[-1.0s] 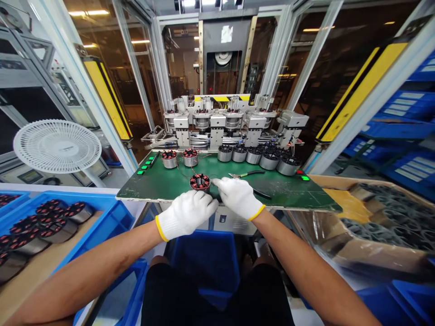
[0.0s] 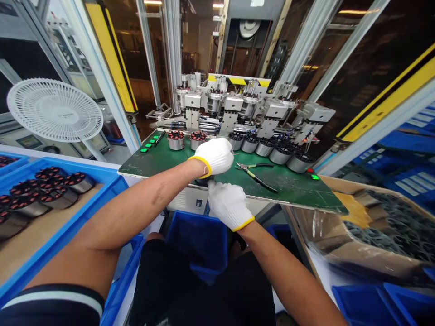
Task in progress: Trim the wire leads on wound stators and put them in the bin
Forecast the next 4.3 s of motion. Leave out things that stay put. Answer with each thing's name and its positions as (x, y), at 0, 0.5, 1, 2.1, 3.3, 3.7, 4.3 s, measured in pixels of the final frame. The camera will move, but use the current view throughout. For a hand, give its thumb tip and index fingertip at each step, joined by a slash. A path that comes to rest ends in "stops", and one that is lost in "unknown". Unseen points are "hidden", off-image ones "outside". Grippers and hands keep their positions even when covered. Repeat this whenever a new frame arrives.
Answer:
copper-wound stator: (203, 180) (207, 170) stops
left hand: (226, 157)/(230, 160) (206, 180)/(212, 172) (209, 176)/(212, 170) (207, 176)/(203, 154) (212, 181)/(211, 160) (212, 180)/(211, 160) (206, 180)/(214, 160)
right hand: (215, 190)/(214, 189) (211, 194)/(211, 191) (231, 176)/(226, 176) (228, 195)/(226, 186) (226, 170)/(221, 174) unknown

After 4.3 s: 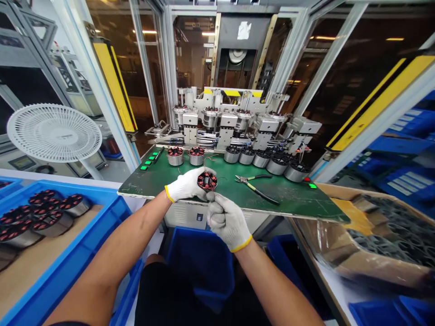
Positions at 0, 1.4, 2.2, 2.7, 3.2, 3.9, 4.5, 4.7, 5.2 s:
copper-wound stator: (207, 184) (208, 185) (207, 182) (208, 187) (208, 187) (214, 183) (214, 182) (212, 184) (213, 193)
left hand: (208, 196)/(215, 175) (213, 196)/(213, 175) (209, 191)/(214, 175) (212, 198)/(217, 178) (213, 192)/(217, 178) (212, 195)/(221, 190) (215, 197)/(222, 193) (215, 208)/(221, 205) (227, 174)/(227, 177)
right hand: (214, 196)/(205, 201) (231, 193)/(226, 192) unknown

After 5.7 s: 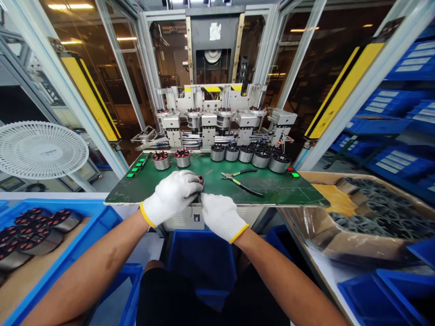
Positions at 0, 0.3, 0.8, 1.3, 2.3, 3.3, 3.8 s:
left hand: (198, 192)/(202, 189) (199, 196)/(204, 188) (202, 187)/(200, 183) (201, 193)/(200, 182) (200, 196)/(199, 173) (199, 196)/(199, 175) (196, 199)/(201, 178)
right hand: (206, 205)/(205, 204) (203, 196)/(206, 194) (208, 204)/(207, 203) (218, 190)/(215, 190) (203, 190)/(205, 179) (207, 182)/(206, 193) (199, 196)/(197, 206)

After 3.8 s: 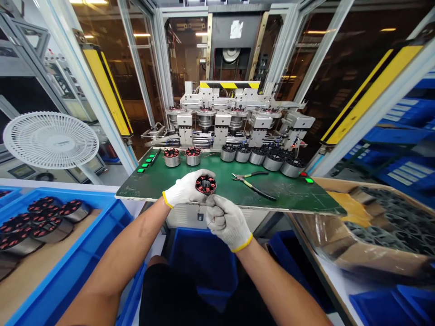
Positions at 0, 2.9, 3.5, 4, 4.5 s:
copper-wound stator: (205, 187) (195, 281) (200, 277) (181, 269) (191, 285)
green-and-black wire cutters: (251, 182) (251, 182) (251, 182) (252, 196) (235, 267)
left hand: (208, 199)/(214, 178) (183, 279)/(187, 244) (204, 302)/(208, 269) (181, 285)/(192, 262) (196, 312)/(197, 270)
right hand: (213, 196)/(210, 206) (201, 280)/(189, 252) (215, 241)/(206, 222) (256, 210)/(252, 183) (255, 269)/(229, 247)

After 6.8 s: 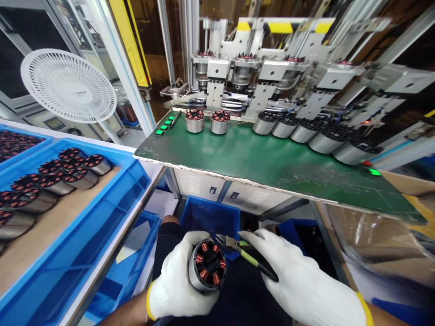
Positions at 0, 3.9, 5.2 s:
copper-wound stator: (207, 265) outside hidden
copper-wound stator: (220, 122) (220, 122) (233, 157)
green-and-black wire cutters: (245, 251) (264, 149) (414, 154)
left hand: (207, 285)/(204, 239) (72, 182)/(51, 170) (248, 168)/(239, 160)
right hand: (274, 272)/(244, 235) (271, 156)/(274, 145) (267, 147)/(260, 148)

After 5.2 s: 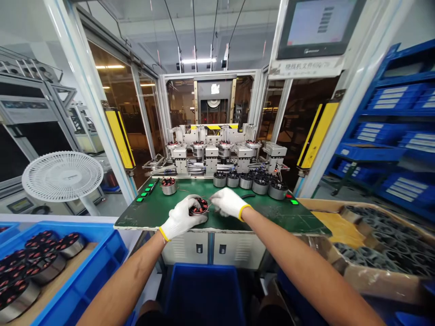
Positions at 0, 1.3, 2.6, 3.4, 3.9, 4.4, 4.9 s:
copper-wound stator: (199, 210) (196, 210) (198, 209) (194, 209) stops
left hand: (205, 218)/(199, 213) (206, 201)/(209, 198) (206, 201)/(209, 200) (199, 215)/(200, 201) (196, 215)/(195, 201) (190, 201)/(197, 198) (186, 200)/(187, 198)
right hand: (217, 199)/(215, 200) (220, 195)/(218, 193) (219, 197)/(217, 202) (205, 206)/(201, 198) (245, 192)/(244, 186) (205, 222)/(201, 211) (242, 198)/(241, 191)

